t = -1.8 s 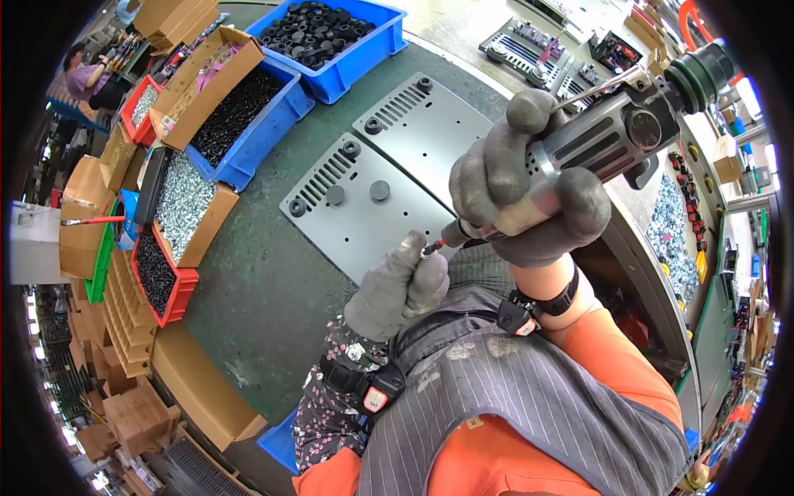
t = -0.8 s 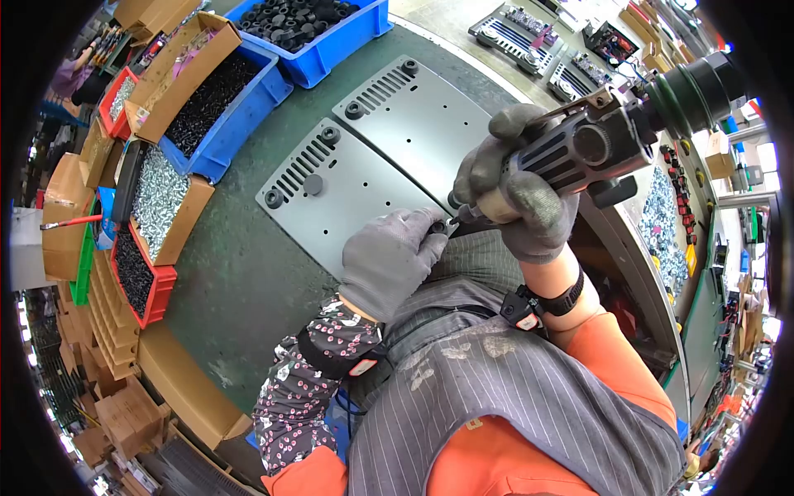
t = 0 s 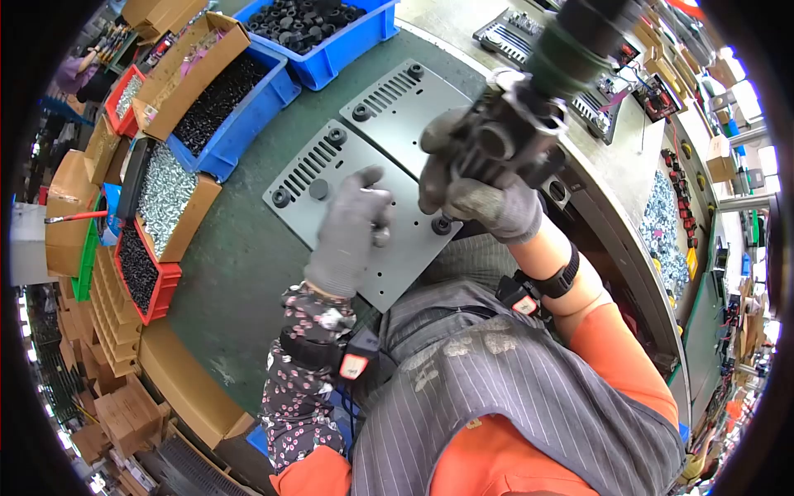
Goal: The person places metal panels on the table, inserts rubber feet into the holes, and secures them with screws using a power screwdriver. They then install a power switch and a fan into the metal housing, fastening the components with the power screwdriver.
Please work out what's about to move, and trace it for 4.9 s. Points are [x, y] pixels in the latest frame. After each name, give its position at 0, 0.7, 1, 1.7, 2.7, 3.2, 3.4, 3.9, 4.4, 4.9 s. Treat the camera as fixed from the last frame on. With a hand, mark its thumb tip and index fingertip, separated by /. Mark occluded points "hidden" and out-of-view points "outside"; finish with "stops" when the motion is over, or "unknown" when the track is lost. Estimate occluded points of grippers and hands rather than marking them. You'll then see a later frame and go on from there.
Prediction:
pneumatic power screwdriver: [515, 124] [568, 173] [549, 218] [537, 142] [453, 235] [400, 238] [441, 242] [500, 197] [449, 196] [382, 323]
black rubber foot: [319, 190] [319, 190] [319, 190] hidden [382, 296] stops
left hand: [386, 184]/[384, 179] [338, 244]/[365, 235] [340, 247]/[371, 240] [344, 208]/[322, 182] [389, 307]/[378, 287] [393, 299]/[371, 295] [374, 296]/[365, 277] [105, 182]/[128, 174] [364, 304]/[343, 207] [313, 285]/[305, 269]
right hand: [447, 193]/[431, 134] [506, 245]/[423, 94] [509, 299]/[420, 134] [569, 117]/[511, 95] [367, 301]/[349, 229] [339, 319]/[334, 298] [360, 338]/[337, 290] [448, 287]/[412, 224] [416, 262]/[368, 179] [417, 291]/[363, 260]

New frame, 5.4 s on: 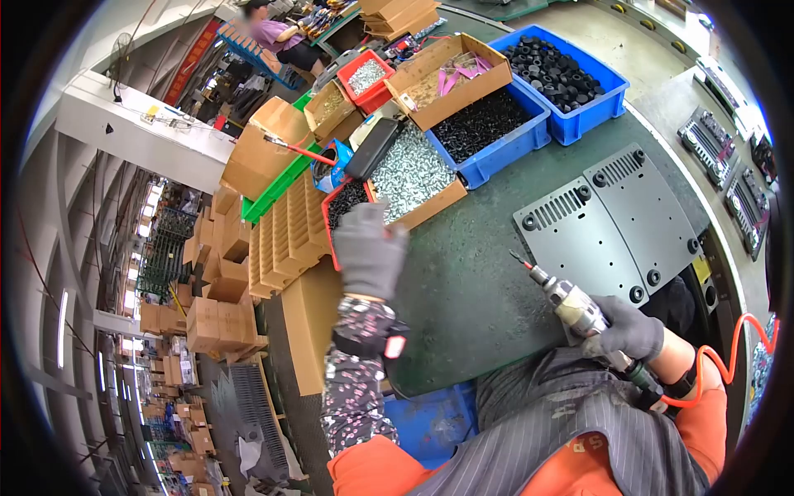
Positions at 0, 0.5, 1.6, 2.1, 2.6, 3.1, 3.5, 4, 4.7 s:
pneumatic power screwdriver: [586, 317] [599, 316] [662, 362] [684, 377] [686, 366] [688, 355] [690, 363] [646, 352] [638, 357]
left hand: [399, 227]/[384, 199] [346, 216]/[341, 212] [586, 275]/[605, 280] [641, 299]/[637, 290] [591, 260]/[604, 237] [575, 248]/[580, 232] [570, 250]/[585, 253] [546, 273]/[565, 277] [561, 285]/[565, 290]
right hand: [584, 352]/[571, 324] [597, 354]/[586, 325] [648, 413]/[641, 374] [658, 418]/[662, 374] [664, 400]/[667, 376] [670, 389]/[671, 359] [670, 404]/[672, 369] [631, 397]/[622, 354] [623, 400]/[620, 352]

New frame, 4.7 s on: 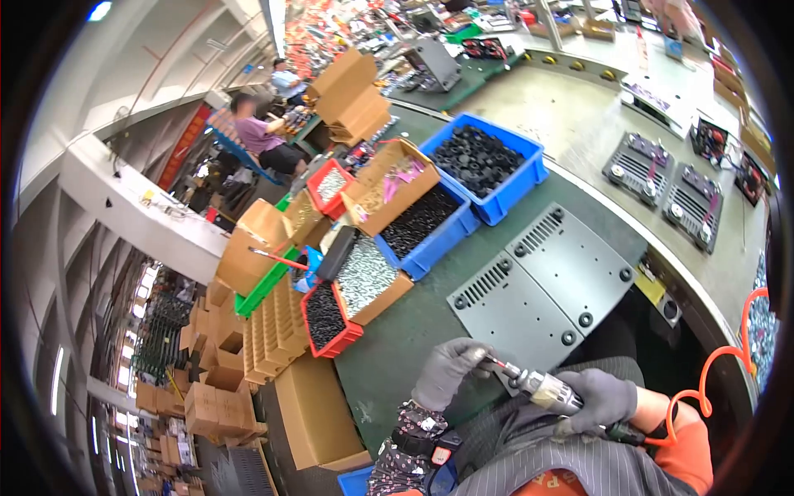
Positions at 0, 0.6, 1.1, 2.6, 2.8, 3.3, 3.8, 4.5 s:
pneumatic power screwdriver: [552, 393] [586, 383] [627, 380] [668, 366] [707, 359] [694, 290] stops
grey metal housing panel: [515, 316] [506, 324] [500, 318] [488, 322] [488, 322] [490, 319] [488, 310] [498, 312]
grey metal housing panel: [573, 267] [573, 267] [573, 267] [573, 267] [573, 267] [573, 267] [586, 266] [545, 252]
left hand: [480, 348]/[489, 351] [530, 404]/[517, 406] [525, 324]/[500, 312] [428, 331]/[428, 310] [460, 408]/[445, 378] [473, 378]/[458, 368] [443, 382]/[413, 365] [500, 380]/[493, 369]
right hand: [557, 432]/[550, 392] [591, 423]/[580, 395] [635, 423]/[613, 386] [657, 392]/[654, 373] [692, 356]/[691, 360] [690, 325]/[672, 334] [641, 303]/[623, 292] [593, 282]/[602, 257]

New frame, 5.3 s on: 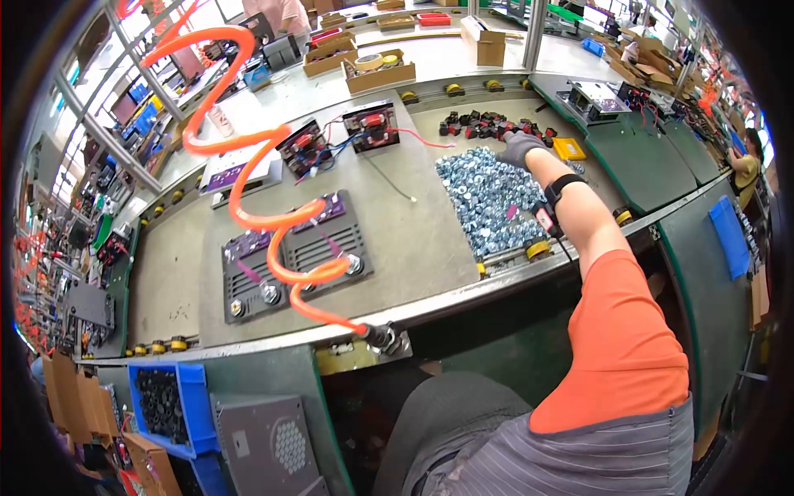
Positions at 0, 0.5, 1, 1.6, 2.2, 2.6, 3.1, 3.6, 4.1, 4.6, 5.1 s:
red rocker power switch: hidden hidden hidden hidden [254, 439] [247, 450] [237, 436] stops
red rocker power switch: hidden hidden hidden [340, 490] hidden hidden hidden outside outside outside outside

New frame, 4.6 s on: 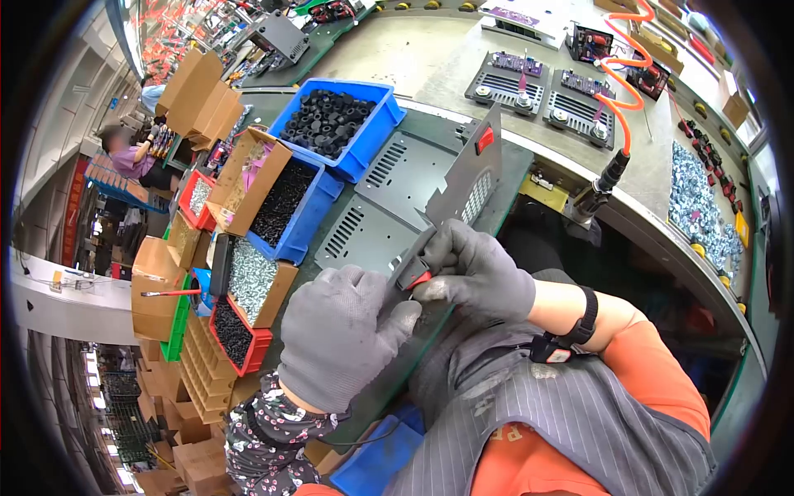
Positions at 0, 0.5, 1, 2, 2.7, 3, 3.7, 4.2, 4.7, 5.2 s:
grey metal housing panel: [378, 254] [373, 250] [398, 287] stops
grey metal housing panel: [447, 176] [447, 176] [447, 176] [423, 199] [375, 250] [376, 242] [381, 231] [390, 227] [451, 184] [463, 192]
red rocker power switch: [416, 275] [409, 261] [416, 272] stops
black cooling fan: hidden hidden hidden hidden hidden hidden hidden hidden [280, 346] [429, 188]
black cooling fan: hidden hidden hidden hidden hidden hidden hidden hidden [292, 352] [390, 265]
left hand: [416, 308]/[383, 296] [404, 278]/[377, 289] [330, 282]/[343, 278] [425, 335]/[415, 321] [297, 419]/[291, 420] [324, 397]/[318, 402] [334, 388]/[328, 390] [298, 402]/[296, 405] [263, 355]/[265, 332] [401, 194]/[384, 199]
right hand: [426, 286]/[433, 263] [431, 264]/[426, 225] [464, 222]/[455, 200] [502, 140]/[503, 151] [437, 230]/[442, 232] [463, 251]/[466, 250] [477, 272]/[474, 267] [473, 247]/[465, 242] [528, 166]/[520, 161] [503, 139]/[492, 131]

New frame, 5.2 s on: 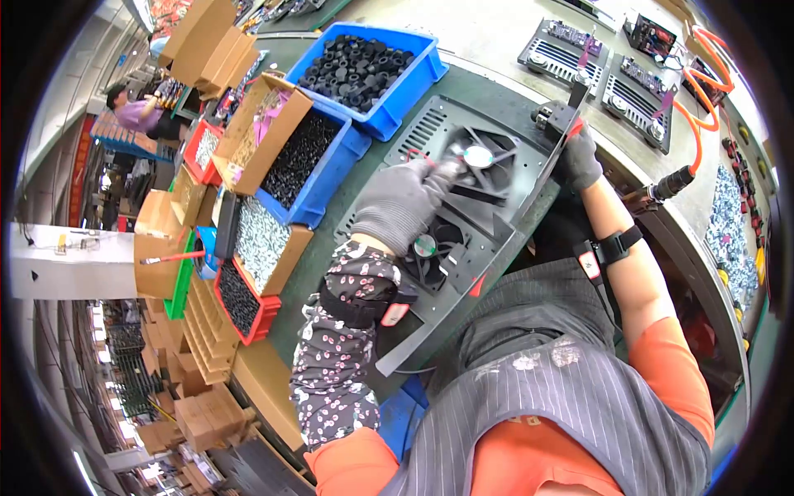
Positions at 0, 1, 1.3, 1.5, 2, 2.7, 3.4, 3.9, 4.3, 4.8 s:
pneumatic power screwdriver: [655, 193] [655, 193] [655, 193] [655, 193] [651, 211] [621, 277] [622, 322] [624, 318] [647, 242] [642, 228]
grey metal housing panel: [509, 167] [489, 163] stops
black cooling fan: [478, 161] [498, 163] stops
left hand: [446, 166]/[422, 167] [299, 161]/[305, 156] [285, 156]/[293, 149] [269, 155]/[278, 147] [327, 303]/[338, 285] [480, 332]/[496, 322] [529, 255]/[546, 251] [548, 252]/[552, 253] [545, 457]/[537, 444] [444, 176]/[453, 152]
right hand: [558, 117]/[545, 105] [560, 122]/[555, 113] [709, 196]/[706, 171] [705, 157]/[692, 152] [636, 233]/[631, 217] [635, 325]/[620, 289] [631, 366]/[612, 323] [627, 360]/[617, 307] [650, 298]/[638, 234] [650, 282]/[632, 221]

